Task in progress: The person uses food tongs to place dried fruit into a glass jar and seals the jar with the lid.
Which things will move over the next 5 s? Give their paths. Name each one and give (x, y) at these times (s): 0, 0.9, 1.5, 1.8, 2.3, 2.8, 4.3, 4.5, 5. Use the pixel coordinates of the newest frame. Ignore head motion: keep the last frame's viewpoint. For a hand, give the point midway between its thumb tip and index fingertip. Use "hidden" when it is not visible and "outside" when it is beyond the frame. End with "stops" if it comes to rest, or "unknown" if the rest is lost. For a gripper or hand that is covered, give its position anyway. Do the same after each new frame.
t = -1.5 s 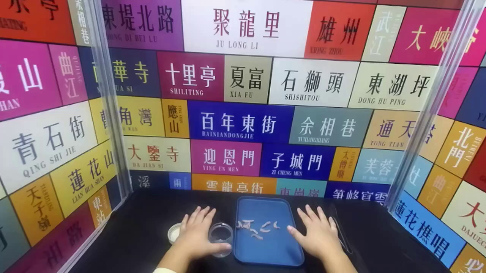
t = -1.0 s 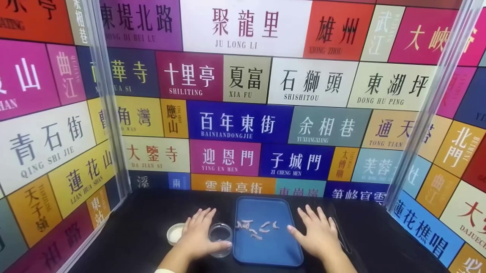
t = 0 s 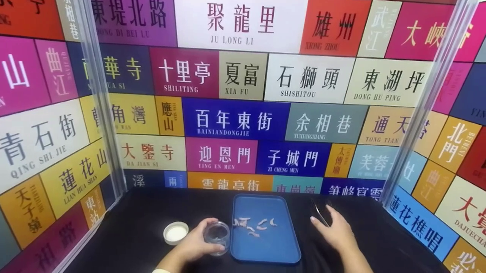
metal food tongs with black tips: (324, 216) (328, 219) (329, 219) (328, 219) (313, 217) (303, 214) (288, 225) stops
right hand: (323, 208) (339, 223) (342, 226) (339, 224) (326, 221) (316, 219) (304, 228) stops

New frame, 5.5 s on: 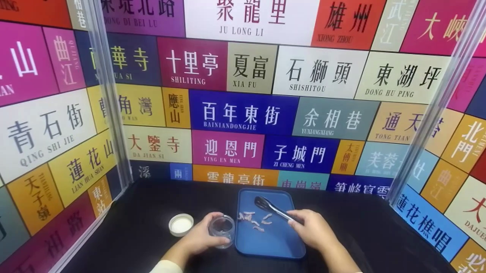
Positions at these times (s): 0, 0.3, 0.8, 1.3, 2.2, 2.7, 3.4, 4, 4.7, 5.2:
metal food tongs with black tips: (276, 211) (264, 211) (245, 219) (243, 220) (264, 212) (279, 212) (283, 218) (284, 218) stops
right hand: (292, 214) (280, 214) (261, 221) (259, 223) (276, 212) (292, 213) (297, 221) (297, 221) (299, 219) (300, 218)

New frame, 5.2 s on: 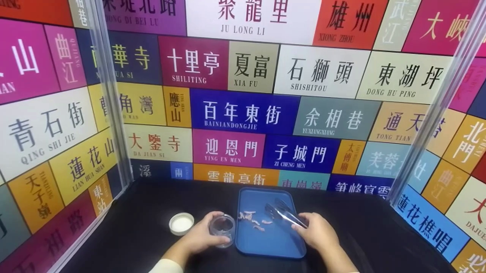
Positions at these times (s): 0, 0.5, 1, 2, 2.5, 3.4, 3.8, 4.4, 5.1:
metal food tongs with black tips: (287, 215) (287, 217) (288, 218) (263, 211) (248, 219) (244, 218) (260, 212) (278, 218) (285, 220)
right hand: (301, 218) (301, 221) (302, 221) (277, 214) (262, 222) (261, 220) (274, 214) (293, 220) (301, 225)

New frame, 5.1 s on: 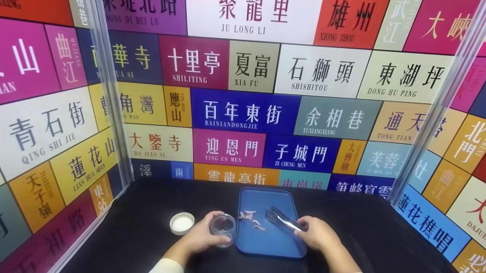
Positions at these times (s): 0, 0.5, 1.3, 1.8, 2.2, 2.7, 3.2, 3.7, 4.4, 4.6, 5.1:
metal food tongs with black tips: (286, 220) (287, 221) (282, 215) (271, 209) (259, 213) (246, 218) (247, 218) (258, 213) (271, 217) (274, 219) (277, 221)
right hand: (301, 225) (301, 224) (296, 219) (285, 213) (273, 217) (262, 222) (261, 222) (271, 216) (284, 219) (286, 221) (291, 223)

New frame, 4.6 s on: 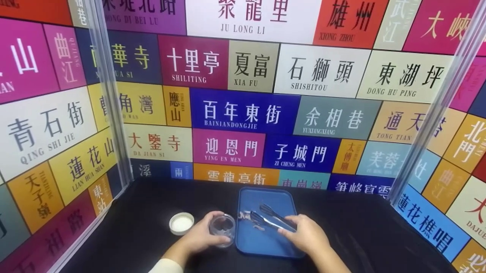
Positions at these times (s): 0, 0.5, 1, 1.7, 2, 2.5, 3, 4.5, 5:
metal food tongs with black tips: (273, 219) (277, 221) (280, 220) (278, 216) (275, 211) (263, 212) (247, 220) (270, 217) (279, 223)
right hand: (286, 221) (291, 223) (294, 223) (291, 218) (288, 213) (276, 214) (261, 223) (283, 220) (292, 225)

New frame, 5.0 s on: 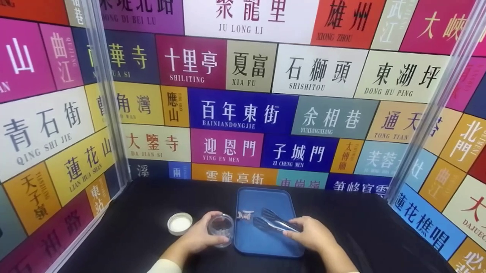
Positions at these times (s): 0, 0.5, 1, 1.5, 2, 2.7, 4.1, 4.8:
metal food tongs with black tips: (277, 223) (277, 222) (278, 222) (277, 212) (275, 203) (250, 215) (261, 212) (264, 219)
right hand: (290, 225) (293, 226) (293, 225) (291, 216) (290, 207) (265, 218) (275, 215) (279, 223)

